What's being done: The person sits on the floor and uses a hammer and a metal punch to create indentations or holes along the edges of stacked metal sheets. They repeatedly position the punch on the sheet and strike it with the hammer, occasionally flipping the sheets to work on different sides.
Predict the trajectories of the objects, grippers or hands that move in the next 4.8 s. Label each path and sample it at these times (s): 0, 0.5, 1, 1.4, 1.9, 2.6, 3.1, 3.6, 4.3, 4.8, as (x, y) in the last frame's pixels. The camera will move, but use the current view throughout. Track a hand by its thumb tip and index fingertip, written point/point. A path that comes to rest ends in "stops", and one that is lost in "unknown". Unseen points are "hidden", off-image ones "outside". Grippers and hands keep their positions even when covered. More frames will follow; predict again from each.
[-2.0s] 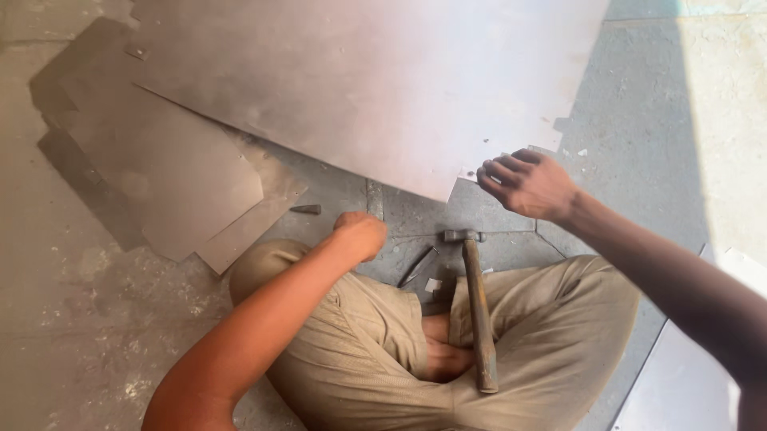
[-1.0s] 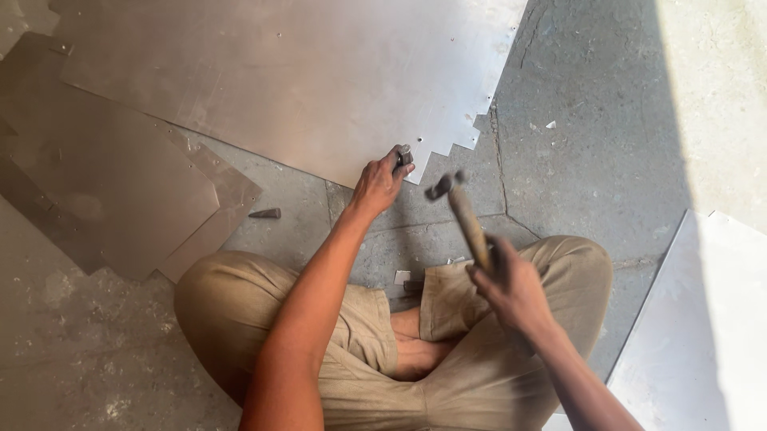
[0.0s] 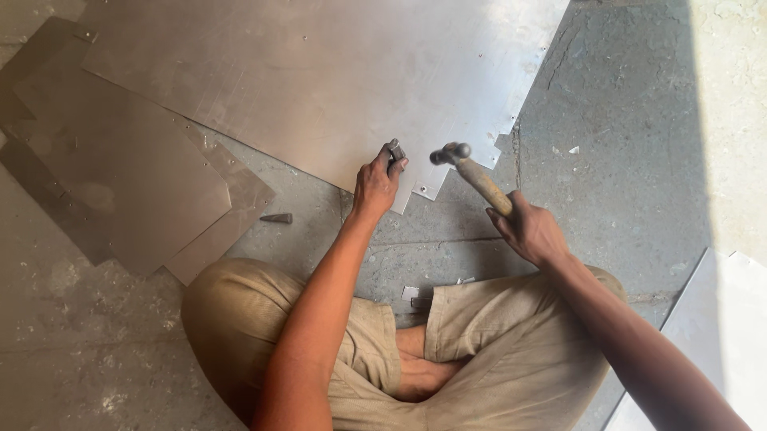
ball-peen hammer with wooden handle: (491, 194) (509, 177) (495, 177) (502, 190) (580, 195) (643, 186) (513, 221) (562, 189) (529, 202) (529, 202)
large notched metal sheet: (336, 66) (336, 66) (336, 66) (336, 66) (368, 35) (324, 38) (364, 5) outside (331, 67) (331, 67)
thick square steel punch: (394, 152) (410, 143) (416, 129) (415, 144) (401, 305) stops
left hand: (405, 158)/(396, 154) (418, 151)/(409, 148) (420, 134)/(411, 126) (420, 152)/(409, 149) (387, 194)/(391, 200) (196, 179)/(174, 188) unknown
right hand: (493, 214)/(509, 210) (501, 198)/(520, 197) (491, 196)/(509, 193) (503, 209)/(520, 203) (557, 208)/(567, 210) (575, 190)/(589, 194) (479, 235)/(485, 223) (511, 207)/(522, 201) (551, 157)/(563, 162) (538, 142)/(565, 121)

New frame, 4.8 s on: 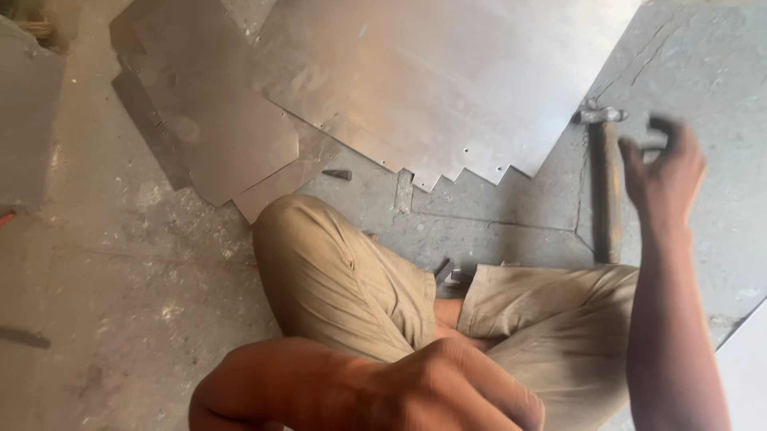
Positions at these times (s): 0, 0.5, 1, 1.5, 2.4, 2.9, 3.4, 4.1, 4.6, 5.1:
ball-peen hammer with wooden handle: (606, 180) (605, 178) (564, 186) (556, 183) (548, 174) (681, 252) (680, 261) stops
large notched metal sheet: (437, 60) (437, 60) (437, 60) (437, 60) (437, 60) outside outside (504, 81) (594, 75) outside
right hand: (618, 143)/(648, 126) (592, 190)/(598, 200) (564, 203)/(585, 197) (557, 199)/(579, 199) (544, 192)/(565, 196) (676, 223)/(689, 231) (633, 127)/(620, 136) (661, 182)/(643, 188) (721, 228)/(700, 223) outside

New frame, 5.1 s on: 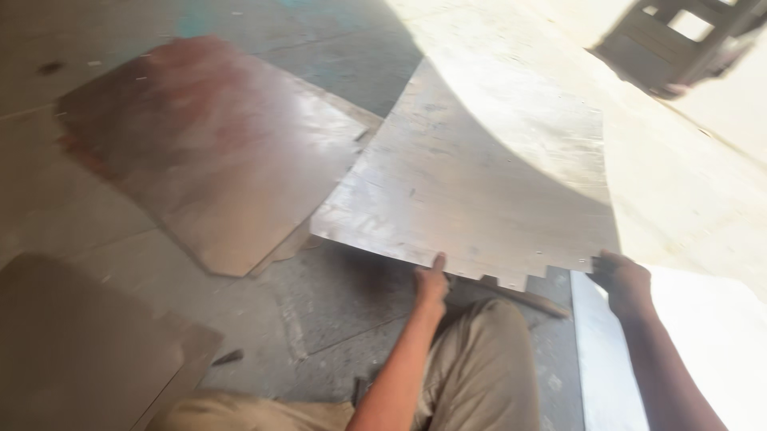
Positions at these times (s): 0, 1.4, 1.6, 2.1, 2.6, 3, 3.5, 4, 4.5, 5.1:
ball-peen hammer with wooden handle: (525, 299) (525, 299) (525, 299) (525, 299) (525, 299) (525, 299) (434, 278) (388, 251) (392, 258) (376, 267)
large notched metal sheet: (485, 174) (573, 360) stops
large notched metal sheet: (216, 150) (216, 150) (216, 150) (180, 163) (162, 226) (204, 235) (230, 249) stops
left hand: (444, 254)/(443, 272) (289, 289)/(281, 292) (209, 283)/(205, 294) (175, 267)/(179, 278) (123, 373)/(121, 392) (120, 355)/(106, 355) (327, 281)/(302, 264) (348, 284)/(300, 252) (338, 294)/(308, 254) (338, 294)/(307, 254)
right hand: (607, 255)/(597, 256) (543, 323)/(526, 326) (468, 299)/(471, 284) (387, 259)/(390, 255) (308, 258)/(309, 268) (376, 283)/(380, 271) (452, 280)/(460, 263) (414, 262)/(408, 240) (414, 269)/(407, 245) (395, 278)/(382, 254)

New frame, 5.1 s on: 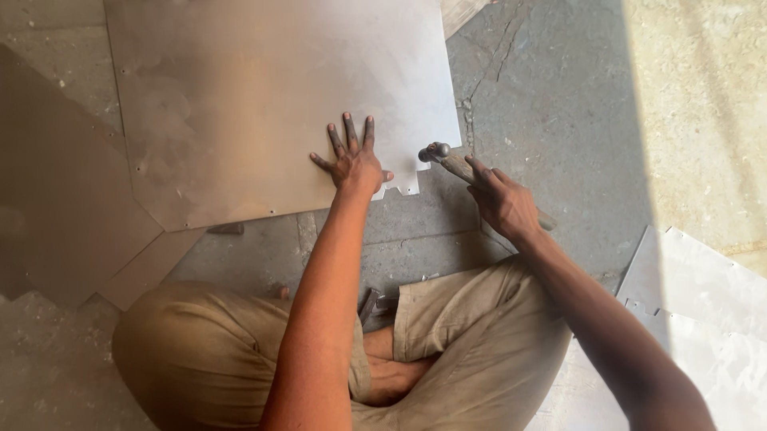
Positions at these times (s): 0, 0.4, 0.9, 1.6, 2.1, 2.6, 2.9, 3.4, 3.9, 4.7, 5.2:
ball-peen hammer with wooden handle: (482, 183) (478, 187) (479, 191) (510, 191) (518, 158) (551, 107) (633, 87) (529, 166) (573, 205) stops
large notched metal sheet: (285, 96) (285, 96) (285, 96) (285, 96) (285, 96) (285, 96) (285, 96) (285, 96) (298, 10) outside outside
thick square steel punch: (368, 305) (368, 305) (368, 305) (376, 165) (398, 120) (405, 119) (411, 124) (388, 159) (368, 265) stops
small dark metal die block: hidden hidden hidden hidden hidden hidden hidden hidden hidden (289, 257) (294, 153)
left hand: (392, 178)/(369, 115) (392, 176)/(369, 113) (383, 178)/(367, 130) (386, 177)/(374, 162) (408, 127)/(396, 118) (411, 131)/(403, 114) (415, 134)/(406, 120) (390, 172)/(379, 166) (320, 192)/(326, 197) outside (315, 153)/(306, 147)
right hand: (470, 188)/(469, 155) (466, 194)/(463, 161) (461, 191)/(453, 162) (481, 186)/(494, 179) (494, 169)/(513, 166) (518, 136)/(552, 91) (554, 119)/(606, 71) (505, 174)/(518, 142) (466, 121)/(472, 128) (287, 277)/(283, 271) (470, 100)/(480, 97)

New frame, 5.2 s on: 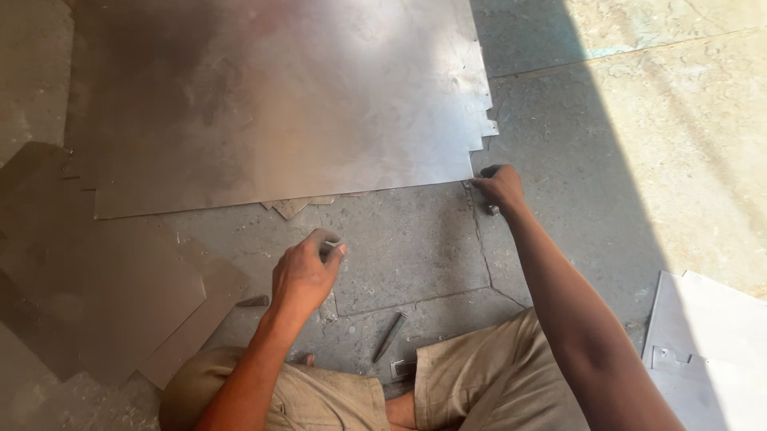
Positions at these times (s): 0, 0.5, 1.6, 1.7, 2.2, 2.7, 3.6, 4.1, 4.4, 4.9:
ball-peen hammer with wooden handle: (495, 212) (495, 212) (529, 253) (522, 261) (400, 341) (355, 394) (507, 272) (582, 337) stops
large notched metal sheet: (282, 90) (273, 139) (312, 178) (312, 178) (312, 178) (312, 178) (312, 178) (305, 136) (300, 149) (197, 49)
thick square steel punch: (388, 338) (388, 338) (329, 254) (332, 255) (323, 259) (314, 264) (355, 335) (394, 401) stops
left hand: (343, 244)/(335, 239) (337, 238)/(326, 234) (344, 250)/(333, 237) (345, 248)/(338, 240) (341, 247)/(334, 242) (340, 242)/(334, 239) (362, 296)/(345, 287) (308, 245)/(315, 258) (286, 255)/(290, 264) outside
right hand: (474, 179)/(483, 174) (432, 208)/(439, 213) (529, 236)/(540, 220) (518, 235)/(528, 215) (445, 230)/(457, 193) (422, 256)/(470, 203) (497, 257)/(489, 230) (564, 260)/(566, 237) (518, 218)/(526, 165) (405, 255)/(404, 230)

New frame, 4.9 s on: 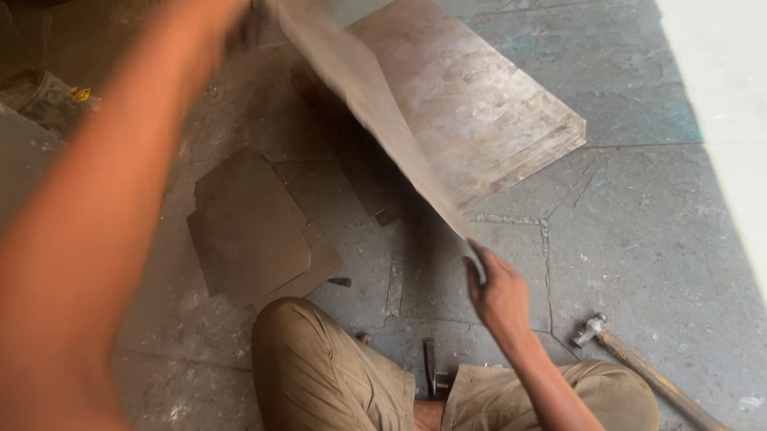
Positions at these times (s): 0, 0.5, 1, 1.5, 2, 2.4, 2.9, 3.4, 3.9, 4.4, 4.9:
large notched metal sheet: (366, 102) (401, 176) (404, 243) (389, 239) (389, 239) (389, 239) (409, 249) (408, 254) (408, 254) (412, 216) (388, 207)
small dark metal die block: hidden (493, 324) (493, 335) (507, 401) (502, 377) (487, 384) (417, 414) (429, 348) (492, 293) (474, 316) (493, 303)
left hand: (317, 16)/(318, 27) (506, 213)/(503, 212) (463, 293)/(447, 294) (479, 424)/(474, 414) outside outside/(458, 427) (338, 321)/(344, 315) (346, 366)/(347, 361) (363, 380)/(364, 380) (448, 315)/(443, 326) (436, 304)/(434, 310)
right hand: (464, 264)/(467, 246) (481, 328)/(484, 320) (485, 349)/(488, 343) (502, 419)/(501, 413) (488, 388)/(502, 377) (476, 391)/(486, 387) (426, 419)/(412, 402) (427, 354)/(426, 349) (481, 290)/(481, 288) (465, 322)/(470, 310) (483, 303)/(491, 298)

